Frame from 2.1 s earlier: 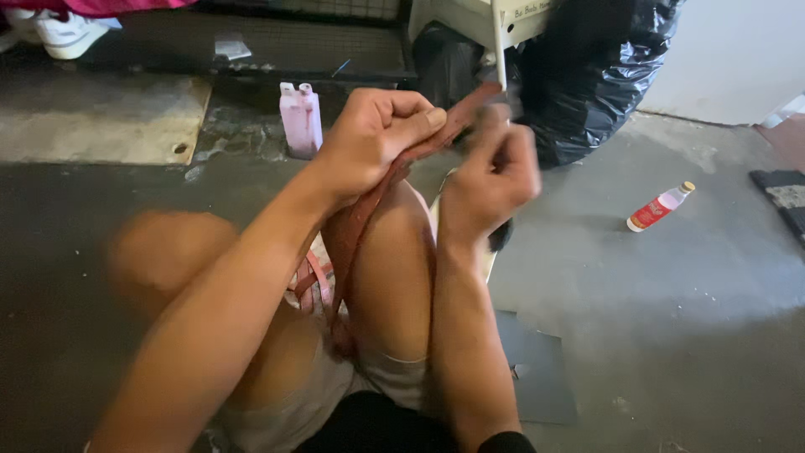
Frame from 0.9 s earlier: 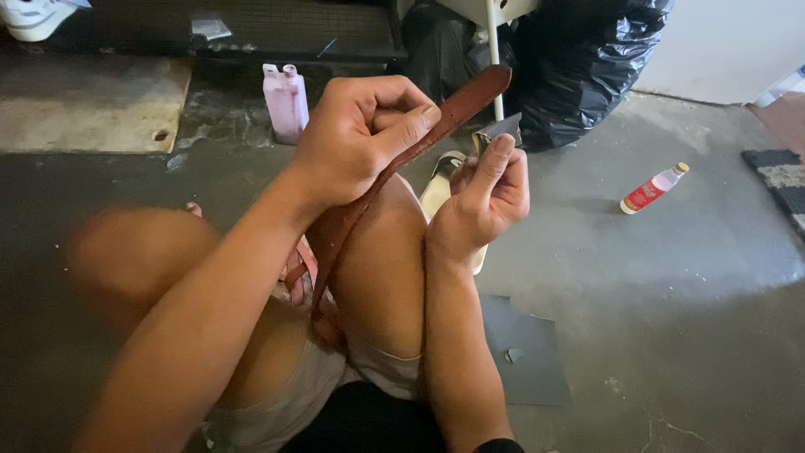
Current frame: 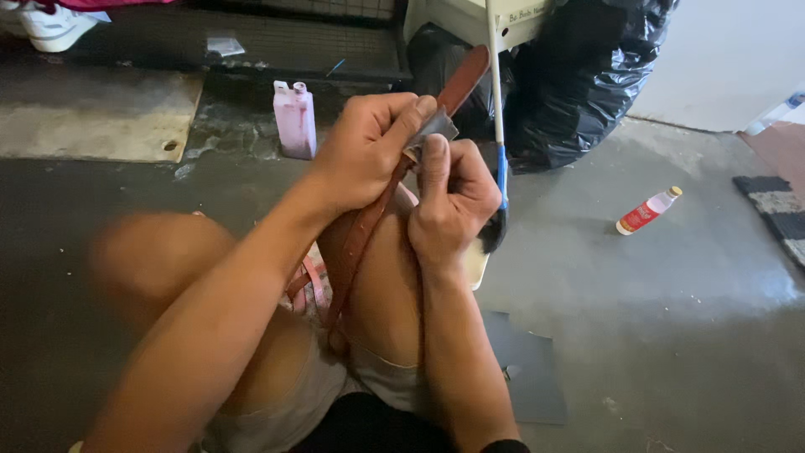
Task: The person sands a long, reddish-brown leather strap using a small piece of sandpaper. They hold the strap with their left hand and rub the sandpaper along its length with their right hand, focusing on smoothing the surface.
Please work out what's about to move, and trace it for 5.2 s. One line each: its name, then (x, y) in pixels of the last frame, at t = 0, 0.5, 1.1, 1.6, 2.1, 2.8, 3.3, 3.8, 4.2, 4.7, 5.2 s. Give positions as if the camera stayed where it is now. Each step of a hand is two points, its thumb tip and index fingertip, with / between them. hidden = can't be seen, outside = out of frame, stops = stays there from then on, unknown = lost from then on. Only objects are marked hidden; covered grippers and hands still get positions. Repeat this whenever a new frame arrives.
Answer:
reddish-brown leather strap: (369, 221) (367, 218) (366, 220) (370, 222) (368, 222) (370, 221) (378, 222) (402, 211) (374, 225) (374, 213) (370, 210)
small folded piece of gray sandpaper: (433, 131) (442, 112) (452, 107) (433, 122) (421, 129) (425, 120) (482, 160) (468, 167) (398, 195) (420, 153) (424, 150)
left hand: (428, 104)/(412, 152) (428, 97)/(412, 150) (429, 101)/(415, 149) (423, 99)/(415, 149) (421, 90)/(412, 143) (412, 93)/(408, 147) (419, 104)/(414, 152) (442, 128)/(442, 144) (429, 110)/(421, 150) (430, 110)/(419, 145) (427, 104)/(396, 143)
right hand: (438, 133)/(422, 165) (450, 121)/(426, 148) (459, 115)/(438, 146) (441, 133)/(420, 164) (430, 140)/(415, 173) (434, 129)/(416, 158) (493, 167)/(463, 196) (479, 170)/(448, 193) (394, 193)/(403, 225) (425, 152)/(421, 186) (430, 154)/(432, 200)

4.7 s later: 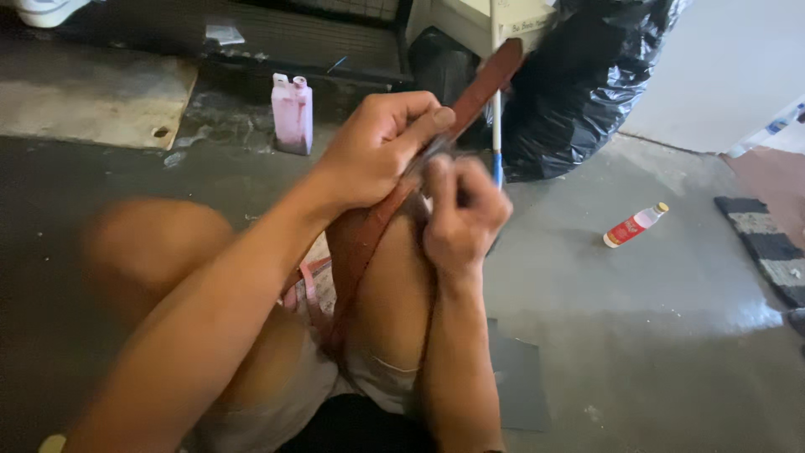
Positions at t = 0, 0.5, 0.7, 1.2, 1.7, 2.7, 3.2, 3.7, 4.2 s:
reddish-brown leather strap: (385, 211) (383, 209) (382, 210) (384, 214) (381, 214) (392, 215) (391, 217) (391, 220) (400, 222)
small folded piece of gray sandpaper: (434, 154) (439, 152) (459, 130) (466, 134) (465, 146) (494, 164) (493, 164) (492, 164) (498, 151)
left hand: (448, 111)/(434, 146) (447, 105)/(413, 142) (450, 110)/(417, 143) (453, 112)/(417, 149) (453, 117)/(416, 156) (459, 139)/(413, 164) (456, 145)/(414, 168) (458, 147)/(415, 170) (462, 137)/(431, 178)
right hand: (440, 154)/(432, 187) (445, 156)/(444, 201) (467, 136)/(455, 175) (475, 137)/(457, 177) (472, 153)/(453, 185) (502, 173)/(482, 200) (504, 171)/(486, 211) (501, 171)/(482, 207) (504, 165)/(481, 152)

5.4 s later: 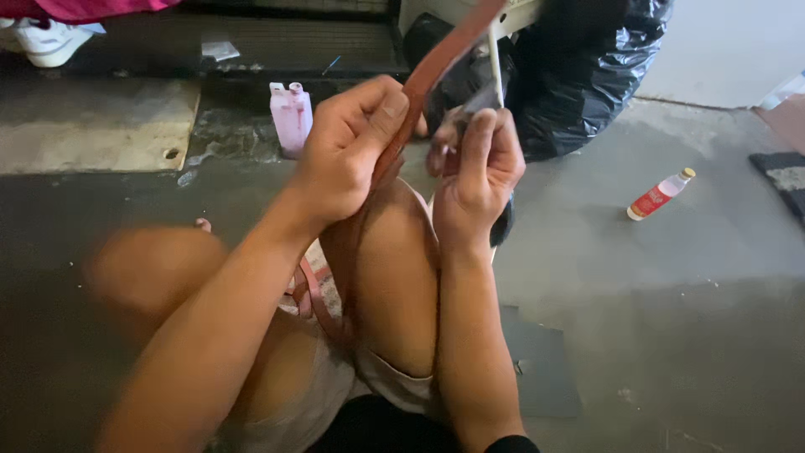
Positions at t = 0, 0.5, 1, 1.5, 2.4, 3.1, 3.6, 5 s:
reddish-brown leather strap: (365, 201) (366, 201) (357, 204) (359, 202) (385, 222) (369, 223) (358, 229) (350, 222)
small folded piece of gray sandpaper: (478, 106) (422, 139) (408, 153) (472, 127) (452, 146) (429, 145) (409, 156) (391, 164)
left hand: (405, 97)/(414, 136) (406, 107)/(413, 121) (407, 100)/(410, 124) (423, 119)/(401, 146) (429, 138)/(428, 153) (420, 86)/(398, 130) (431, 92)/(409, 130) (429, 93)/(406, 138)
right hand: (489, 116)/(468, 151) (426, 146)/(427, 182) (412, 157)/(422, 193) (476, 130)/(459, 158) (459, 150)/(461, 188) (437, 148)/(441, 188) (413, 161)/(425, 196) (394, 166)/(406, 198)

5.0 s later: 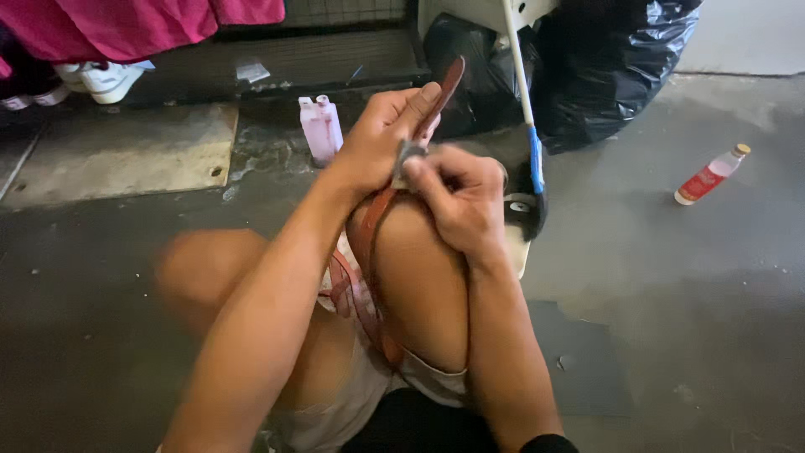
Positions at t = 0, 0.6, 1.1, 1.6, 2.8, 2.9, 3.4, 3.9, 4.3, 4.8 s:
small folded piece of gray sandpaper: (407, 160) (419, 151) (414, 150) (420, 146) (399, 187) (418, 145) (418, 143) (411, 155) (400, 168) (412, 140)
left hand: (438, 87)/(421, 134) (439, 94)/(441, 134) (436, 93)/(436, 134) (440, 95)/(438, 134) (433, 97)/(417, 144) (435, 89)/(420, 131) stops
right hand: (410, 161)/(425, 192) (426, 149)/(426, 177) (418, 151)/(427, 180) (433, 146)/(433, 172) (397, 187)/(434, 215) (422, 149)/(437, 186) (420, 150)/(439, 186) (414, 156)/(429, 187) (406, 168)/(433, 199) (417, 141)/(431, 179)

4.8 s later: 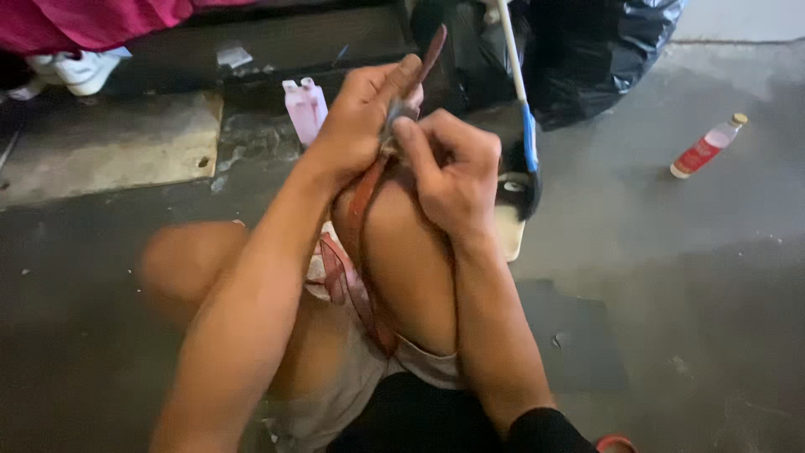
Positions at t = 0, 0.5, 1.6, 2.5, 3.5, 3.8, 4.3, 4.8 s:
small folded piece of gray sandpaper: (398, 122) (398, 142) (398, 125) (396, 137) (397, 132) (397, 119) (378, 167) (372, 166)
left hand: (417, 63)/(403, 108) (410, 60)/(398, 109) (416, 60)/(408, 109) (415, 69)/(407, 102) (409, 68)/(406, 99) (403, 59)/(407, 91) (388, 44)/(399, 82) (389, 52)/(395, 89)
right hand: (402, 123)/(418, 163) (402, 145)/(423, 178) (405, 127)/(418, 160) (402, 137)/(419, 170) (408, 126)/(420, 165) (399, 124)/(410, 159) (388, 159)/(431, 191) (373, 163)/(404, 187)

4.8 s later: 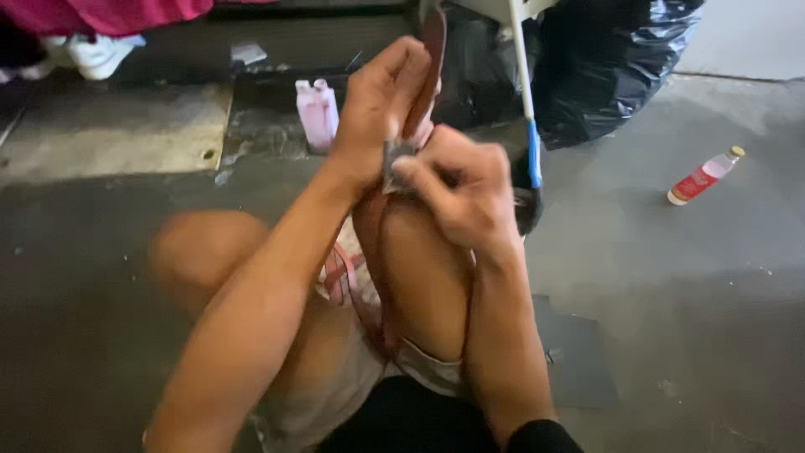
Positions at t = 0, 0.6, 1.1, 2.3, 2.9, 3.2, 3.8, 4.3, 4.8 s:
reddish-brown leather strap: (375, 211) (378, 209) (383, 207) (385, 207) (382, 205) (391, 205) (377, 210) (342, 198) (351, 176)
small folded piece of gray sandpaper: (398, 164) (429, 122) (411, 160) (442, 113) (493, 118) (442, 116) (401, 134) (433, 150) (345, 205)
left hand: (428, 53)/(427, 90) (438, 66)/(428, 99) (436, 63)/(432, 96) (443, 69)/(437, 100) (443, 65)/(446, 105) (440, 73)/(444, 107) (410, 41)/(417, 100) (343, 28)/(345, 88) (345, 21)/(363, 80)
right hand: (399, 160)/(427, 187) (433, 121)/(451, 170) (412, 158)/(439, 185) (447, 115)/(454, 156) (496, 124)/(487, 161) (444, 121)/(451, 153) (405, 138)/(428, 173) (450, 147)/(442, 186) (347, 203)/(383, 217)

